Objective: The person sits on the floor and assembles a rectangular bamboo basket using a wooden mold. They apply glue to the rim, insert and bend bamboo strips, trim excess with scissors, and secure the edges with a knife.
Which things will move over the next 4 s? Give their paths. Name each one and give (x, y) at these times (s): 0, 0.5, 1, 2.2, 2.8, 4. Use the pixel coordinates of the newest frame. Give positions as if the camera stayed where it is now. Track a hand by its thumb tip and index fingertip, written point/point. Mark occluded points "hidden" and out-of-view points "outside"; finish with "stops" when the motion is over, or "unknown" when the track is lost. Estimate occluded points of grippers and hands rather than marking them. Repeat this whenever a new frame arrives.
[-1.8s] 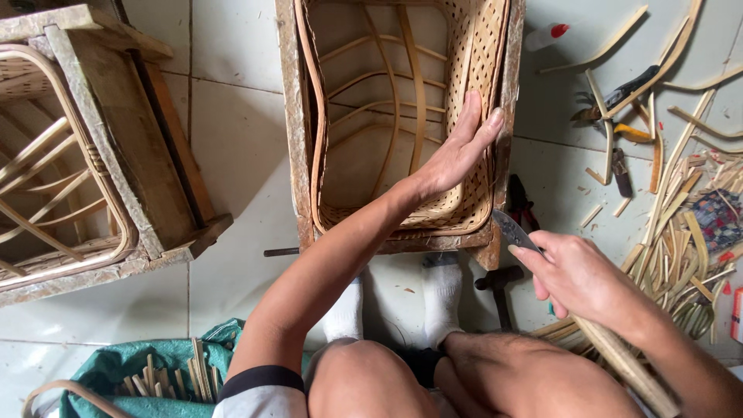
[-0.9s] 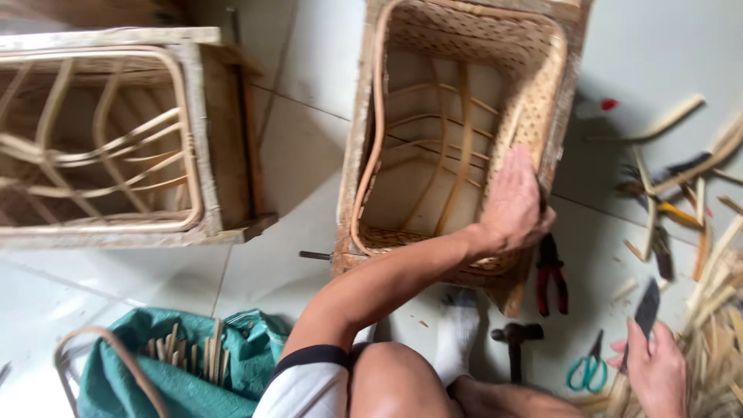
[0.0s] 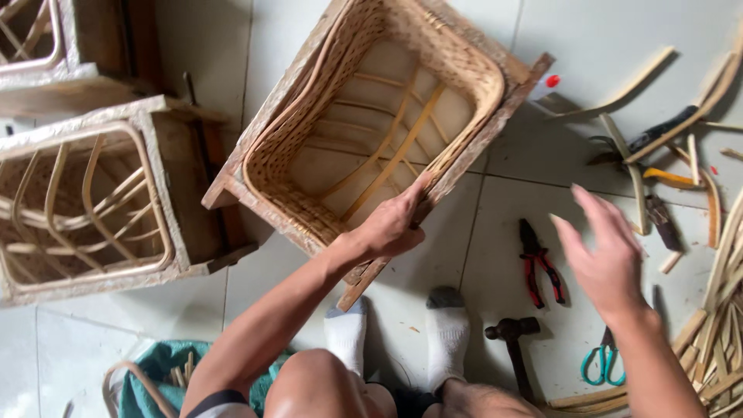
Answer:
wooden mold with woven basket: (374, 128) (390, 116) (386, 136) (412, 179) (392, 177) (392, 177)
small glue bottle with red cap: (542, 87) (551, 87) (584, 75) hidden hidden hidden
teal-handled scissors: (605, 356) (605, 356) (605, 356) (598, 350) (506, 262) (496, 259)
left hand: (416, 232)/(425, 168) (416, 231)/(427, 181) (428, 239)/(427, 206) (398, 266)/(406, 240) stops
right hand: (568, 225)/(587, 198) (542, 89)/(556, 73) unknown

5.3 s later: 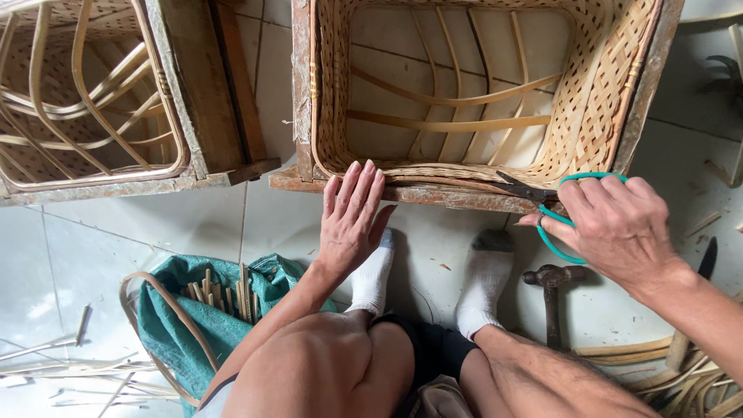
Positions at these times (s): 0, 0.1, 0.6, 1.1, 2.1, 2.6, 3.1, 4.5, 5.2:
teal-handled scissors: (553, 206) (551, 206) (548, 198) (532, 196) (526, 191) (519, 191) (502, 190) (463, 180) (455, 184)
left hand: (388, 207)/(379, 173) (387, 205)/(379, 172) (385, 205)/(377, 173) (385, 207)/(380, 175) (387, 209)/(379, 178) (385, 209)/(378, 178) (384, 211)/(378, 180) (384, 210)/(375, 177) (373, 210)/(361, 178)
right hand: (527, 226)/(579, 211) (527, 225)/(580, 212) (526, 226)/(573, 194) (517, 221)/(559, 187) (518, 218)/(558, 188) (507, 220)/(529, 176) (497, 220)/(527, 186) (461, 212)/(492, 173) (445, 219)/(477, 175)

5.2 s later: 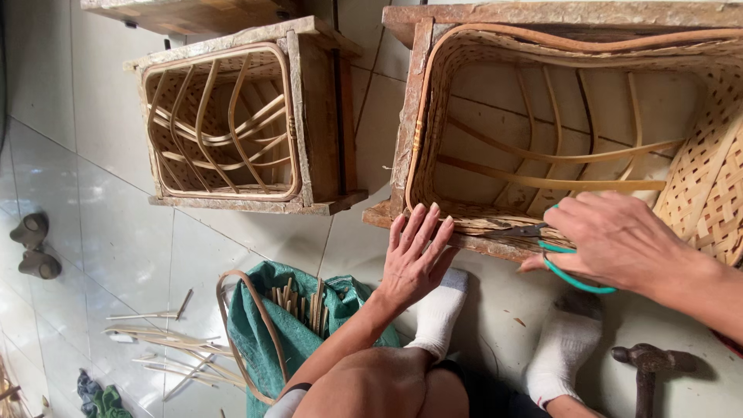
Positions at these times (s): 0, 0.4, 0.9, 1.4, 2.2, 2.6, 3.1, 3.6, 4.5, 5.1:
wooden mold with woven basket: (575, 137) (575, 137) (575, 137) (575, 137) (575, 137) (575, 137) (575, 137) (575, 137) (479, 142) (498, 148)
teal-handled scissors: (546, 237) (525, 233) (514, 230) (494, 227) (479, 228) (469, 227) (487, 228) (586, 303) outside outside
left hand: (453, 248)/(448, 218) (433, 240)/(414, 206) (434, 239)/(414, 204) (435, 241)/(409, 205) (427, 239)/(390, 202) (426, 240)/(392, 202) (426, 239)/(393, 201) (437, 128)/(408, 62) (484, 68)/(445, 39) (430, 115)/(396, 95)
right hand: (531, 271)/(571, 231) (516, 270)/(557, 229) (518, 264)/(558, 227) (500, 260)/(541, 225) (490, 260)/(529, 224) (475, 259)/(517, 225) (504, 249)/(539, 222) unknown

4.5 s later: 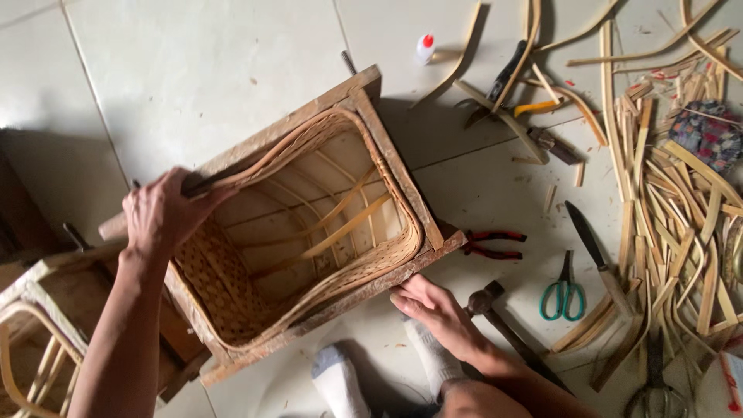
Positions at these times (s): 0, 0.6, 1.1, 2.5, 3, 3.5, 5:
wooden mold with woven basket: (293, 230) (313, 223) (293, 240) (339, 214) (326, 217) stops
short bamboo strip: (584, 108) (584, 108) (584, 108) (283, 226) (306, 220) (309, 212) (290, 212)
left hand: (231, 194)/(195, 191) (227, 241)/(195, 243) (229, 274)/(198, 286) (419, 276)/(375, 229) (391, 268)/(365, 229) (263, 238)/(270, 226) (242, 246)/(215, 260)
right hand: (401, 300)/(397, 292) (408, 233)/(416, 207) (520, 117)/(531, 101) (236, 190)/(235, 185) (254, 195)/(253, 194) (262, 211)/(265, 212) (391, 224)/(397, 201)

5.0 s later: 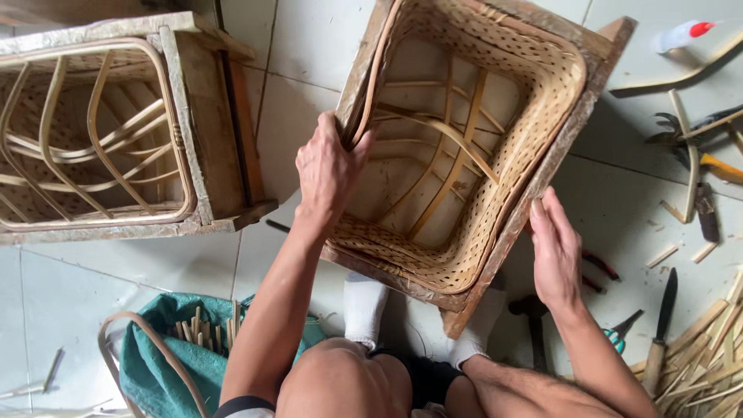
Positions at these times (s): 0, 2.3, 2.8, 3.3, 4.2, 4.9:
wooden mold with woven basket: (453, 151) (491, 189) stops
long bamboo strip: hidden (240, 311) (262, 302) (197, 368) (372, 244) outside
left hand: (372, 133)/(335, 128) (239, 328)/(218, 325) (240, 321)/(239, 317) (196, 338)/(203, 323) (274, 299)/(279, 282) (194, 183)/(203, 134)

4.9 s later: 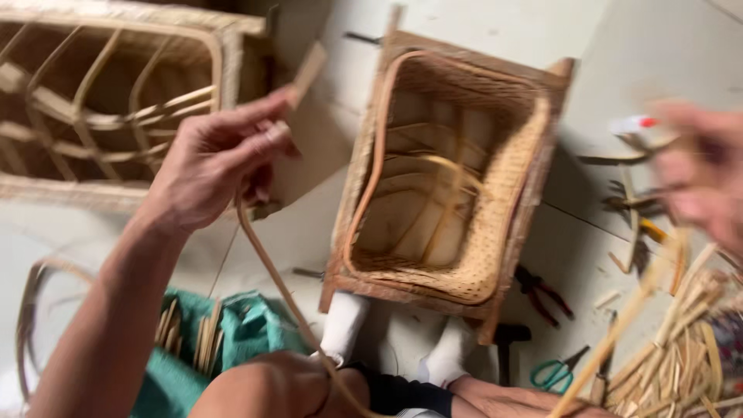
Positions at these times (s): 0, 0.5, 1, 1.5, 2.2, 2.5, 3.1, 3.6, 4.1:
long bamboo strip: (389, 413) outside (458, 309) (447, 308) (445, 306) (451, 311) (419, 305) (431, 301) (457, 308)
left hand: (281, 136)/(296, 101) (355, 248)/(337, 197) (452, 145)/(456, 105) (437, 152)/(459, 114) (427, 167)/(445, 123) (416, 290)/(384, 283) (493, 344)/(489, 331) (491, 325)/(491, 322) (533, 77)/(542, 80)
right hand: (670, 123)/(579, 139) (699, 328)/(689, 304) (592, 223)/(624, 204) (551, 209)/(576, 187) (533, 214)/(555, 188) (532, 217)/(555, 194) (539, 225)/(563, 201) stops

